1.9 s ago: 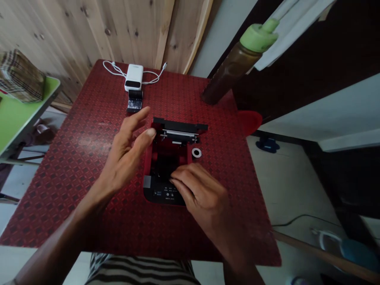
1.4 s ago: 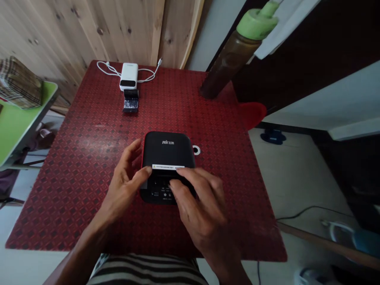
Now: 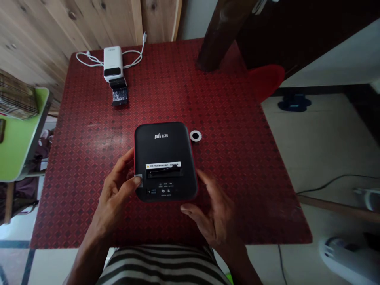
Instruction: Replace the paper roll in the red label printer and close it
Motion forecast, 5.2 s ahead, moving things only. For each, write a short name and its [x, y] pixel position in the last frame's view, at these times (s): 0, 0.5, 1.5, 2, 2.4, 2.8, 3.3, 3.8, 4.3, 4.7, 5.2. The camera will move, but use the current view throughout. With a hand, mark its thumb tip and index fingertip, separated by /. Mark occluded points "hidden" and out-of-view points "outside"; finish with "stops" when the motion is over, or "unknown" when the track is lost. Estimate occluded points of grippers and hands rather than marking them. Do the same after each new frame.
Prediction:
black paper roll with white end: hidden hidden [161, 149] [161, 145] [157, 149] [243, 172] [214, 172] [199, 181] [200, 182] [200, 182] hidden
black paper roll with white end: [195, 137] [195, 137] [195, 137] [195, 137] [195, 137] [195, 137] [195, 137] [195, 137] [195, 137] [217, 137] [179, 157]
right hand: [180, 200]/[190, 168] [177, 193]/[186, 165] [165, 148]/[161, 154] [159, 141]/[153, 144] [166, 152]/[160, 153] [230, 180]/[228, 168] [201, 173]/[207, 164] [198, 188]/[183, 169] [202, 150]/[201, 137] [203, 143]/[207, 133] [180, 173]/[165, 154]

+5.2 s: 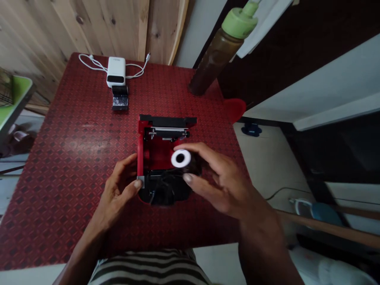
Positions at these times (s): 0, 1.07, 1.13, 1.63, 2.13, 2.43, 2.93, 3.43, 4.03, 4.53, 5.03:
black paper roll with white end: [185, 161] [159, 159] [158, 160] [159, 159] [161, 161] hidden hidden hidden hidden [161, 160] [158, 158]
left hand: [144, 176]/[140, 155] [142, 177]/[139, 157] [142, 176]/[139, 157] [135, 170]/[134, 154] [138, 121]/[144, 113] [149, 153]/[143, 146] [151, 163]/[143, 144] [141, 168]/[138, 149] [143, 176]/[139, 154] stops
right hand: [184, 175]/[172, 157] [167, 154]/[149, 151] [170, 156]/[148, 154] [159, 171]/[159, 181] [169, 182]/[160, 184] [176, 189]/[165, 185] [170, 185]/[164, 176] [181, 186]/[179, 171] [188, 190]/[189, 175] [190, 189]/[192, 172] [163, 156]/[154, 159]

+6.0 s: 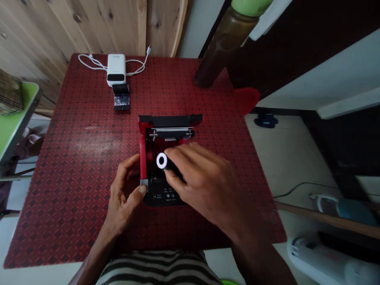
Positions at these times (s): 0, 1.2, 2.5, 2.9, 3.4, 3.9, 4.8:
black paper roll with white end: [202, 189] [202, 189] [165, 165] [162, 158] [163, 160] [161, 161] hidden
black paper roll with white end: [168, 162] [193, 137] stops
left hand: [147, 181]/[141, 155] [144, 181]/[140, 155] [145, 183]/[143, 158] [145, 182]/[142, 158] [146, 182]/[142, 158] [146, 182]/[142, 159] [150, 156]/[144, 146]
right hand: [172, 161]/[164, 163] [196, 153]/[198, 142] [171, 169]/[160, 163] [173, 159]/[159, 157] [167, 155]/[156, 157] [167, 168]/[159, 179] [187, 185]/[175, 183]

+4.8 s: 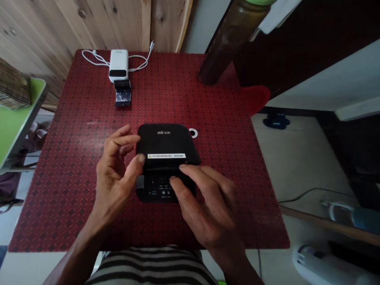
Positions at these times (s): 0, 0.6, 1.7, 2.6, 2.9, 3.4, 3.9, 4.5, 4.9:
black paper roll with white end: hidden hidden hidden [159, 162] [159, 156] [158, 152] [223, 158] [198, 180] [199, 179]
left hand: [145, 151]/[140, 141] [147, 160]/[142, 139] [143, 172]/[140, 148] [142, 175]/[139, 149] stops
right hand: [182, 182]/[170, 179] [172, 181]/[165, 181] [190, 193]/[183, 175] [171, 159]/[160, 163] [158, 154]/[154, 159] [164, 146]/[153, 143] [207, 164]/[215, 148] [196, 185]/[195, 174] [218, 171]/[215, 161]

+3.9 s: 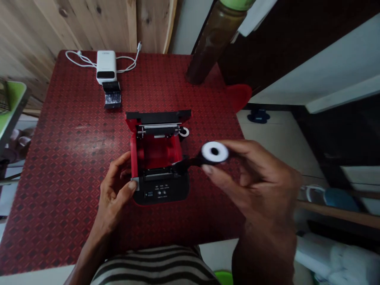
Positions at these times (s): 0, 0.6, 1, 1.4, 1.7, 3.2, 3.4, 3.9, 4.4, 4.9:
black paper roll with white end: [214, 155] [192, 177] stops
black paper roll with white end: [184, 133] [184, 133] [184, 133] [185, 135] [208, 137] [153, 156] [153, 156] [152, 157] [155, 161] hidden
left hand: [135, 178]/[132, 153] [134, 177]/[131, 154] [134, 177]/[131, 153] [135, 177]/[132, 153] [135, 178]/[131, 154] [137, 178]/[134, 155] [137, 178]/[134, 156] [135, 180]/[133, 157] [124, 113]/[138, 113] [141, 162]/[132, 140]
right hand: [199, 162]/[205, 147] [190, 183]/[189, 172] [210, 168]/[207, 158] [174, 140]/[179, 132] [199, 141]/[199, 131] [157, 151]/[148, 151] [158, 152]/[149, 154] [158, 165]/[154, 175] [171, 174]/[159, 178] [173, 182]/[160, 185]

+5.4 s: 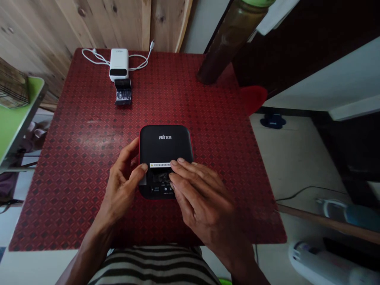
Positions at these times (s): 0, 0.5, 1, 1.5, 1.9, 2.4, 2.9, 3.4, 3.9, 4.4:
red and black label printer: [166, 161] [168, 161] [167, 157] [168, 157] [166, 151] stops
black paper roll with white end: hidden hidden hidden [164, 161] [164, 161] [159, 149] [159, 146] [228, 127] [196, 143] [193, 143]
left hand: [150, 160]/[144, 139] [145, 173]/[140, 148] [145, 167]/[141, 144] [145, 165]/[140, 143] [144, 167]/[140, 144] stops
right hand: [177, 179]/[166, 177] [176, 194]/[198, 158] [174, 186]/[210, 154] [173, 186]/[208, 152] [184, 179]/[195, 153] [159, 147]/[153, 150] [163, 147]/[156, 148] [217, 131]/[224, 124] [189, 147]/[192, 140] [209, 164]/[206, 156]

